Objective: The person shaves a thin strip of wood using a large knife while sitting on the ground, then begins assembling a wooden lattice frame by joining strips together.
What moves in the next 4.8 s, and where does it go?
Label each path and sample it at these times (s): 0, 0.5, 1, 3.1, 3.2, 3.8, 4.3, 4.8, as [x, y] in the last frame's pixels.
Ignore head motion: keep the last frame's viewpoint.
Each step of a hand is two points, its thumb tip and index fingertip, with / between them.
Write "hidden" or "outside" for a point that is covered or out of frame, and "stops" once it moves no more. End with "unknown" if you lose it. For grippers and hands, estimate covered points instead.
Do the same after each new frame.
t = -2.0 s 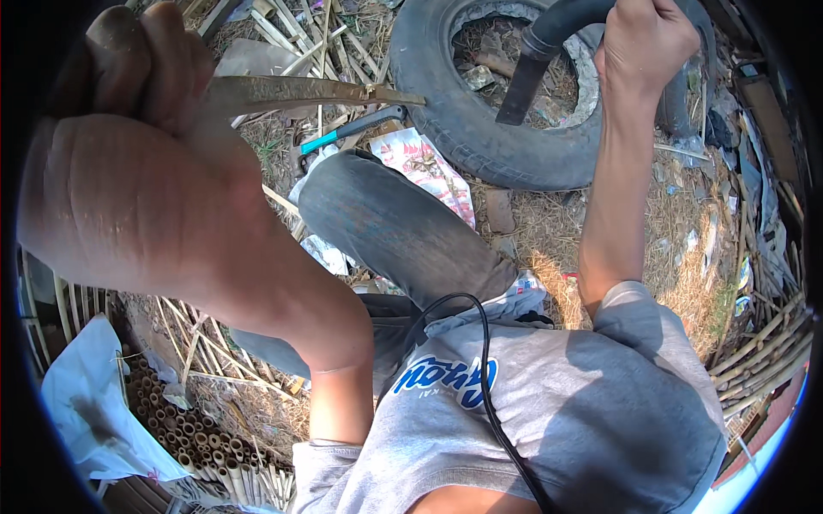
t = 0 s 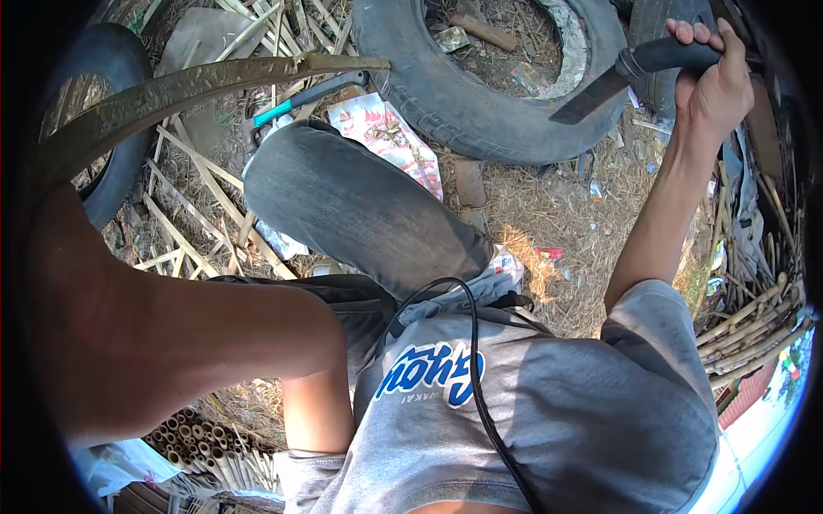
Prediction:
large knife with black handle: [625, 68] [651, 82] [635, 88] [616, 164] [602, 190] [406, 93] [467, 131] [460, 125]
thin bamboo strip: hidden hidden hidden hidden outside outside [753, 432] [753, 297]
right hand: [731, 26]/[719, 23] [739, 49]/[732, 50] [718, 52]/[700, 58] [674, 193]/[663, 210] [623, 243]/[630, 262] [395, 274]/[421, 253] [471, 235]/[433, 279] [480, 252]/[443, 279]

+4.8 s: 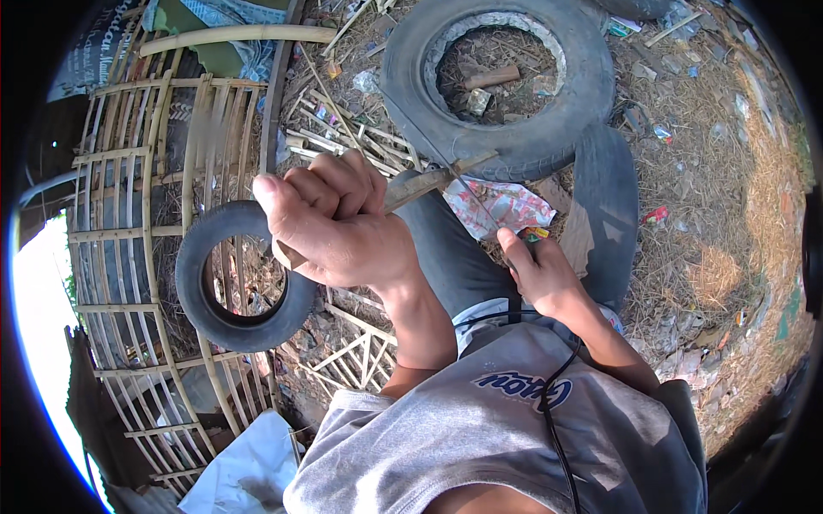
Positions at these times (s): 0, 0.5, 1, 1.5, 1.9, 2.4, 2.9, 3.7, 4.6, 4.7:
large knife with black handle: [457, 177] [460, 172] [437, 168] [468, 162] [494, 167] [440, 184] [475, 184] [436, 186] [468, 185] [450, 185]
thin bamboo strip: [405, 191] [428, 176] [405, 172] [397, 180] [361, 197] [368, 218] [390, 225] [361, 231] [374, 218] [371, 219]
left hand: [256, 185]/[318, 227] [283, 127]/[346, 183] [266, 125]/[315, 178] [250, 158]/[311, 202] [266, 182]/[338, 206] [256, 235]/[323, 246] [252, 265]/[323, 274] [235, 245]/[297, 258] stops
right hand: [500, 236]/[509, 266] [501, 216]/[516, 247] [479, 218]/[512, 235] [504, 208]/[522, 252] [522, 206]/[546, 248] [494, 232]/[522, 250] [519, 224]/[546, 262] [479, 228]/[509, 251] [502, 228]/[517, 243] [498, 238]/[513, 243]

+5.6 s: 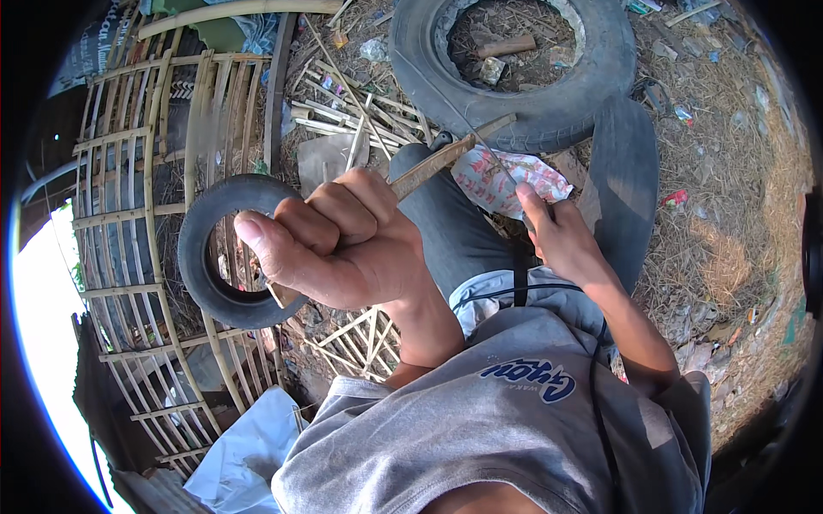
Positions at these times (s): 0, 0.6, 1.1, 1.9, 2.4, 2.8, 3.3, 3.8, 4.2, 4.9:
large knife with black handle: [476, 135] [445, 143] [434, 153] [420, 162] [527, 130] [432, 148] [466, 150] [473, 142] [455, 152] [452, 152]
thin bamboo strip: [411, 180] [374, 192] [380, 198] [376, 207] [394, 196] [378, 192] [382, 193] [390, 201] [393, 191] [403, 207]
left hand: [238, 238]/[317, 266] [239, 219]/[295, 251] [249, 221]/[304, 254] [237, 239]/[301, 263] [249, 234]/[313, 261] [246, 228]/[298, 254] [251, 237]/[307, 262] [263, 249]/[320, 270] [267, 241]/[322, 259] [294, 266]/[348, 278]
right hand: [523, 196]/[530, 216] [482, 195]/[516, 234] [489, 185]/[517, 230] [468, 208]/[508, 246] [536, 161]/[551, 208] [470, 174]/[511, 228] [504, 182]/[516, 222] [499, 186]/[527, 222] [493, 196]/[524, 225] [486, 189]/[529, 234]

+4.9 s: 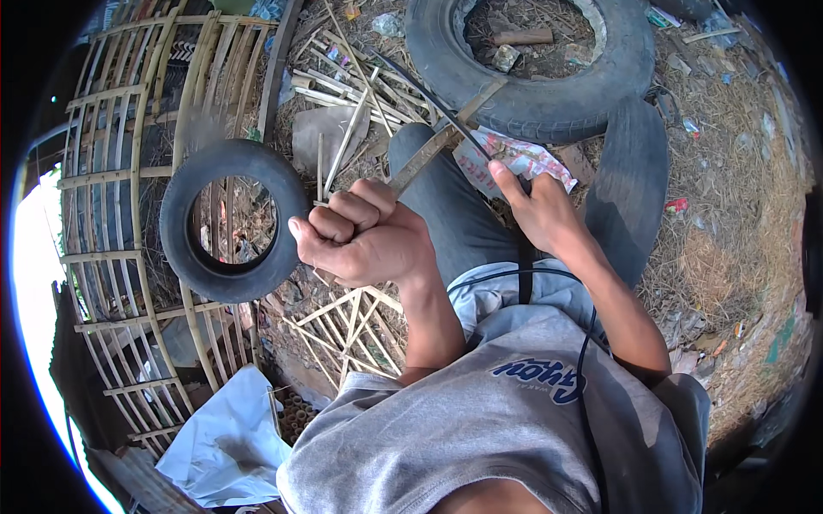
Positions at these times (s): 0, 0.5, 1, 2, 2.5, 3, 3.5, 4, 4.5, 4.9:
large knife with black handle: [460, 126] [321, 179] [350, 262] [367, 247] [367, 244] [379, 242] [383, 246] [363, 280] [380, 245] [368, 256]
thin bamboo strip: [411, 170] [228, 273] [290, 315] [252, 287] [256, 277] [297, 286] [289, 303] [298, 308] [302, 305] [297, 319]
left hand: [283, 227]/[343, 246] [148, 361]/[190, 369] [211, 337]/[242, 347] [229, 274]/[263, 275] [230, 268]/[272, 264] [233, 296]/[262, 293] [238, 311]/[268, 311] [252, 328]/[281, 329] [257, 323]/[287, 318] [253, 334]/[282, 329]
right hand: [494, 165]/[532, 218] [360, 194]/[437, 227] [390, 263]/[442, 285] [370, 245]/[415, 265] [380, 249]/[421, 268] [403, 247]/[435, 270] [404, 251]/[435, 274] [375, 287]/[406, 289] [405, 254]/[437, 280] [391, 257]/[426, 279]

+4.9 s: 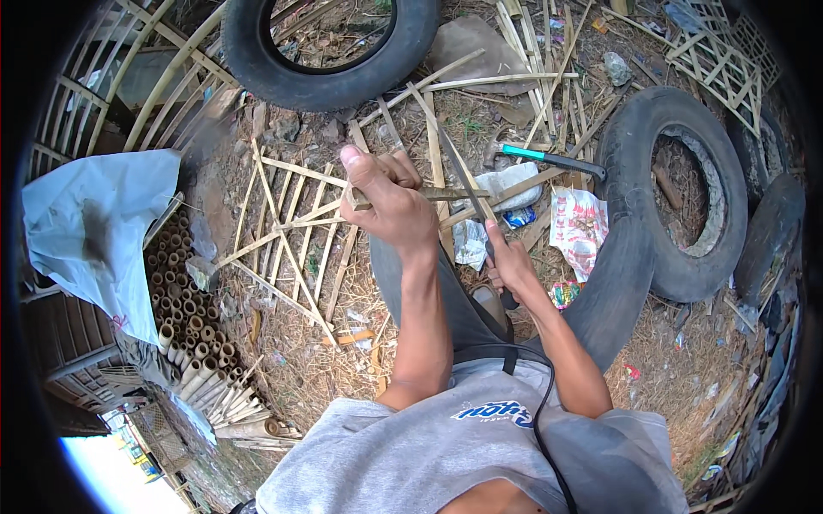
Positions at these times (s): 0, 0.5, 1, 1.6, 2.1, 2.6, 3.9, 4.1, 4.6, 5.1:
large knife with black handle: [471, 193] [453, 230] [443, 224] [433, 223] [456, 225] [458, 233] [480, 220] [466, 211] [475, 209] [464, 177]
thin bamboo strip: [428, 194] [422, 210] [413, 207] [403, 212] [428, 212] [441, 198] [439, 200] [441, 195] [437, 199] [442, 188]
left hand: [337, 140]/[380, 178] [328, 208]/[365, 234] [310, 199]/[345, 228] [299, 208]/[337, 232] [322, 214]/[359, 238] [331, 205]/[374, 233] [344, 185]/[380, 216] [347, 168]/[381, 201] [337, 182]/[369, 217] [350, 160]/[384, 201]
right hand: [491, 218]/[495, 264] [469, 241]/[473, 272] [461, 248]/[466, 285] [452, 250]/[469, 292] [473, 253]/[477, 296] [474, 255]/[475, 288] [491, 247]/[491, 283] [488, 247]/[486, 281] [489, 238]/[489, 280] [498, 221]/[493, 269]

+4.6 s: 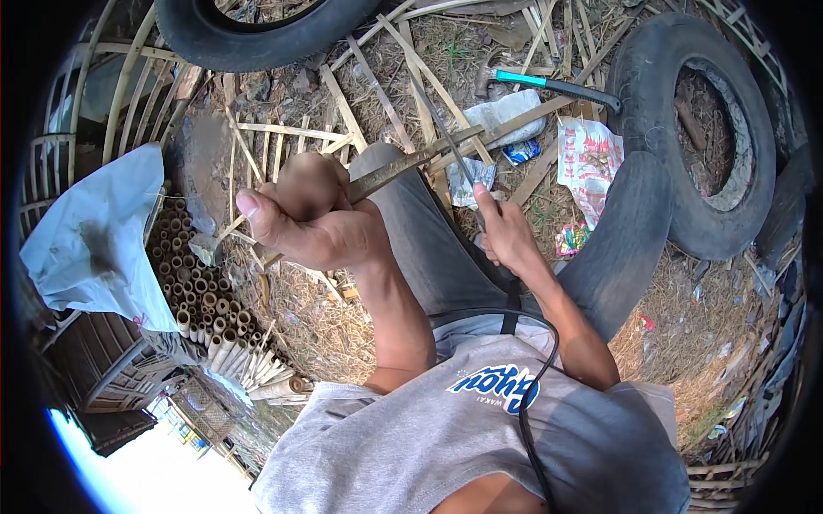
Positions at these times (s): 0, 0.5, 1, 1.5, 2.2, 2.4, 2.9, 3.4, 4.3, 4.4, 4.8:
large knife with black handle: [457, 154] [430, 124] [486, 98] [488, 105] [470, 126] [467, 114] [542, 115] [505, 105] [479, 113] [485, 130] [492, 127]
thin bamboo strip: [375, 179] [373, 169] [363, 177] [408, 164] [432, 140] [456, 137] [423, 118] [412, 139] [423, 139] [437, 136] [434, 133]
left hand: [235, 201]/[294, 221] [240, 170]/[305, 198] [231, 158]/[307, 183] [236, 123]/[321, 154] [276, 90]/[342, 120] [287, 62]/[363, 91] [263, 57]/[327, 69] [256, 132]/[291, 131] [250, 146]/[300, 133] [256, 146]/[308, 132] [243, 137]/[301, 109]
right hand: [475, 189]/[480, 236] [478, 178]/[480, 232] [510, 155]/[499, 208] [511, 151]/[499, 197] [500, 174]/[497, 216] [498, 160]/[497, 197] [564, 145]/[542, 201] [529, 156]/[511, 206] [512, 165]/[506, 210] [499, 174]/[504, 208] [511, 177]/[505, 211]

